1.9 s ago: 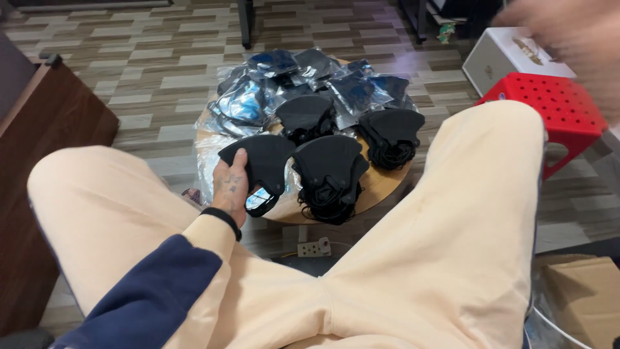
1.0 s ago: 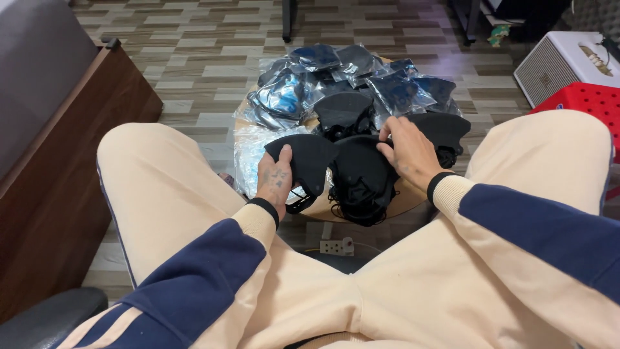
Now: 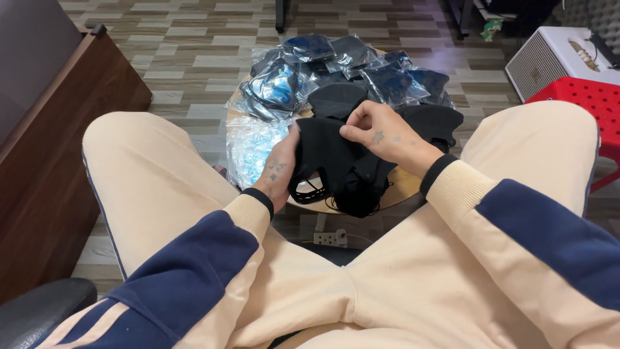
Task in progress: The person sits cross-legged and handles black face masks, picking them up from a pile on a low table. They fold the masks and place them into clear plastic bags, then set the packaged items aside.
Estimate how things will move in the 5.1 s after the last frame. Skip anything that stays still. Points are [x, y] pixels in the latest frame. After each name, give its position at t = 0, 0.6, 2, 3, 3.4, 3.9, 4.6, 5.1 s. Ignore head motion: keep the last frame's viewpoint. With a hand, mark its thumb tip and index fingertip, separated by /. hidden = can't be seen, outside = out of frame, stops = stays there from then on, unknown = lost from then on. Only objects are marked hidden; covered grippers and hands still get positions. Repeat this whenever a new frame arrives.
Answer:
stack of black face masks: [312, 155] [328, 149] [302, 154] [296, 140] [319, 155] [330, 151] [333, 149] [306, 146]
black face mask: hidden hidden [354, 151] [345, 148] [326, 149] [330, 151] [333, 149] hidden
left hand: [303, 118]/[320, 129] [292, 107]/[320, 104] [290, 145]/[287, 150] [299, 133]/[298, 139] [303, 123]/[319, 134] [312, 118]/[327, 135] [322, 130]/[334, 139] [293, 133]/[298, 143]
right hand: [341, 132]/[347, 129] [346, 121]/[337, 136] [371, 152]/[378, 128] [364, 132]/[360, 140] [344, 140]/[357, 128] [345, 131]/[346, 140] [343, 125]/[343, 134] [513, 66]/[499, 53]

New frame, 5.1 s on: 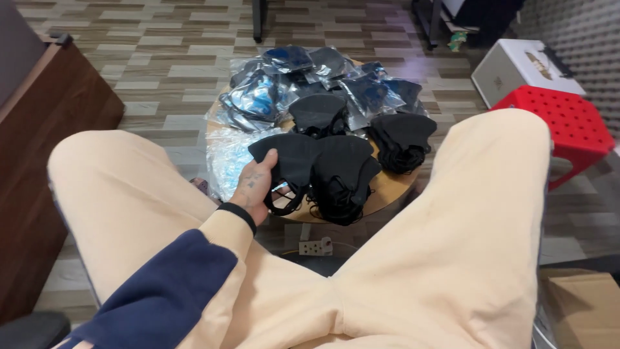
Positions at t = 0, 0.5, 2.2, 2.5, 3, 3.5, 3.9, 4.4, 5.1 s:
stack of black face masks: [289, 160] [282, 156] [284, 160] [280, 159] [282, 164] [286, 164] [285, 160] [288, 170] [308, 166]
black face mask: [342, 161] [342, 161] [342, 161] [342, 161] [342, 161] [340, 162] [358, 148] [306, 164] [308, 166]
left hand: [275, 148]/[280, 157] [273, 148]/[272, 154] [271, 151]/[272, 157] [266, 151]/[270, 154] [271, 152]/[268, 155] [272, 152]/[266, 155] [274, 150]/[270, 154] [282, 142]/[291, 149] [269, 129]/[296, 128]

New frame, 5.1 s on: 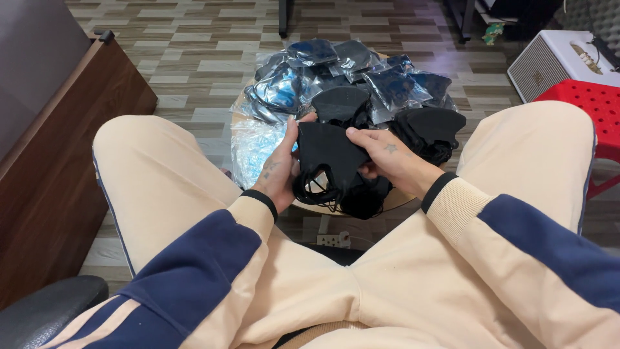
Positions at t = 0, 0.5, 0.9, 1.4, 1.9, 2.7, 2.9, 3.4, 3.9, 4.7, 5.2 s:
stack of black face masks: [328, 154] [332, 159] [307, 157] [310, 157] [308, 151] [331, 161] [333, 155] [342, 157] [355, 140] [363, 141] [362, 137]
black face mask: hidden hidden [357, 155] [361, 154] [367, 157] [331, 159] [333, 155] hidden hidden hidden hidden
clear plastic bag: hidden hidden hidden hidden hidden hidden hidden hidden [277, 153] [277, 153] [279, 135]
left hand: [292, 114]/[318, 116] [316, 130]/[329, 144] [292, 146]/[290, 158] [293, 148]/[292, 158] [296, 138]/[296, 147] [317, 132]/[325, 145] [302, 117]/[323, 124] [307, 127]/[323, 127] [311, 138]/[308, 137] [257, 151]/[253, 153] [275, 131]/[262, 126]
right hand: [347, 131]/[344, 144] [341, 126]/[343, 142] [367, 155]/[373, 133] [377, 151]/[384, 138] [377, 131]/[373, 131] [350, 139]/[356, 136] [354, 134]/[352, 144] [353, 128]/[354, 140] [361, 135]/[367, 132] [370, 136]/[383, 130] [367, 130]/[379, 130]

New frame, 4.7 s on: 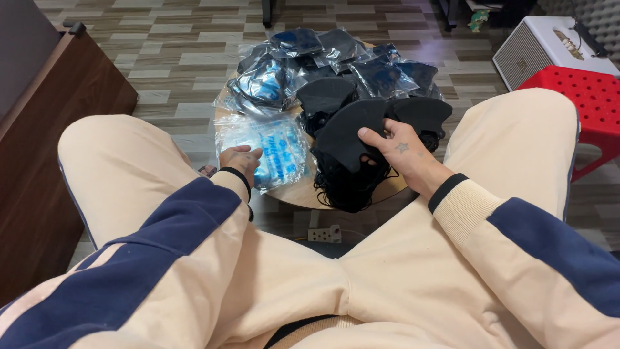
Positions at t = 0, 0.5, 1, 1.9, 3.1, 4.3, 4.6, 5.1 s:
stack of black face masks: [350, 135] [349, 131] [342, 131] [353, 128] [342, 148] [379, 92] [368, 76] [349, 109]
clear plastic bag: [269, 150] [264, 132] [297, 110] [308, 123] [298, 108] [325, 140] [325, 135] [335, 148]
left hand: [244, 147]/[240, 149] [260, 127]/[247, 121] [280, 104]/[289, 104] [293, 113]/[279, 84] [258, 93]/[259, 88] [318, 113]/[319, 113] [332, 115]/[325, 104] [340, 127]/[339, 122]
right hand: [357, 130]/[371, 124] [353, 124]/[366, 123] [354, 131]/[353, 120] [362, 129]/[364, 118] [348, 146]/[343, 133] [389, 91]/[387, 86] [379, 79]/[374, 65] [351, 111]/[355, 105]

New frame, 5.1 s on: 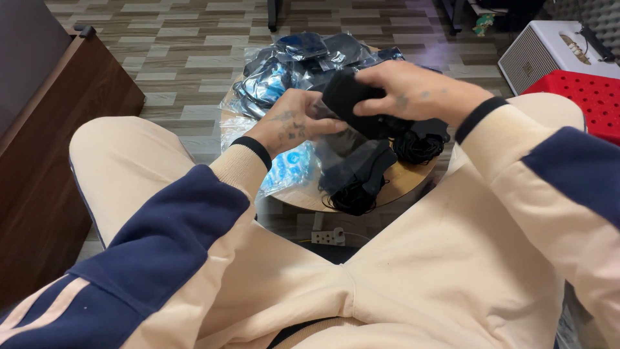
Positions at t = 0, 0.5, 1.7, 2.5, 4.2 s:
stack of black face masks: [355, 109] [342, 135] [343, 133] [325, 87] hidden
clear plastic bag: [341, 145] [339, 141] [341, 132] [324, 85] hidden
left hand: [346, 125]/[345, 121] [345, 118]/[346, 97] [329, 122]/[321, 117] [309, 84]/[303, 85] [287, 110]/[283, 120]
right hand: [357, 110]/[361, 104] [355, 127]/[354, 126] [354, 135]/[354, 132] [369, 114]/[360, 126] unknown

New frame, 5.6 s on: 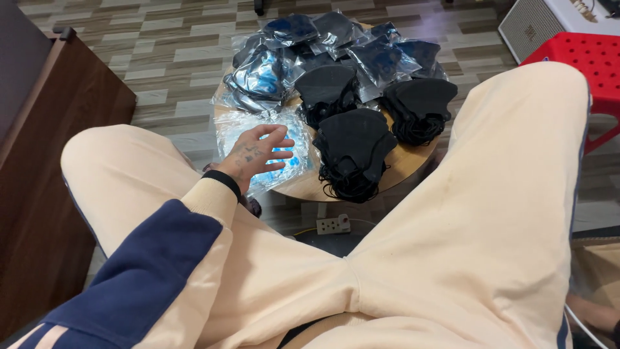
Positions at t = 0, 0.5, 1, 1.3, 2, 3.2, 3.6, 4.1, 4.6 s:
black face mask: [354, 138] [354, 138] [354, 138] [354, 138] [350, 140] [303, 152] [303, 154] [300, 152] [293, 152]
black face mask: hidden hidden hidden hidden hidden [353, 139] [354, 138] [360, 138] [326, 158]
left hand: [284, 127]/[282, 131] [285, 129]/[283, 132] [282, 130]/[281, 133] [285, 139]/[284, 139] [319, 133]/[308, 134] [299, 144]/[287, 143] [302, 141]/[288, 143] [298, 136]/[288, 139] [299, 126]/[300, 138]

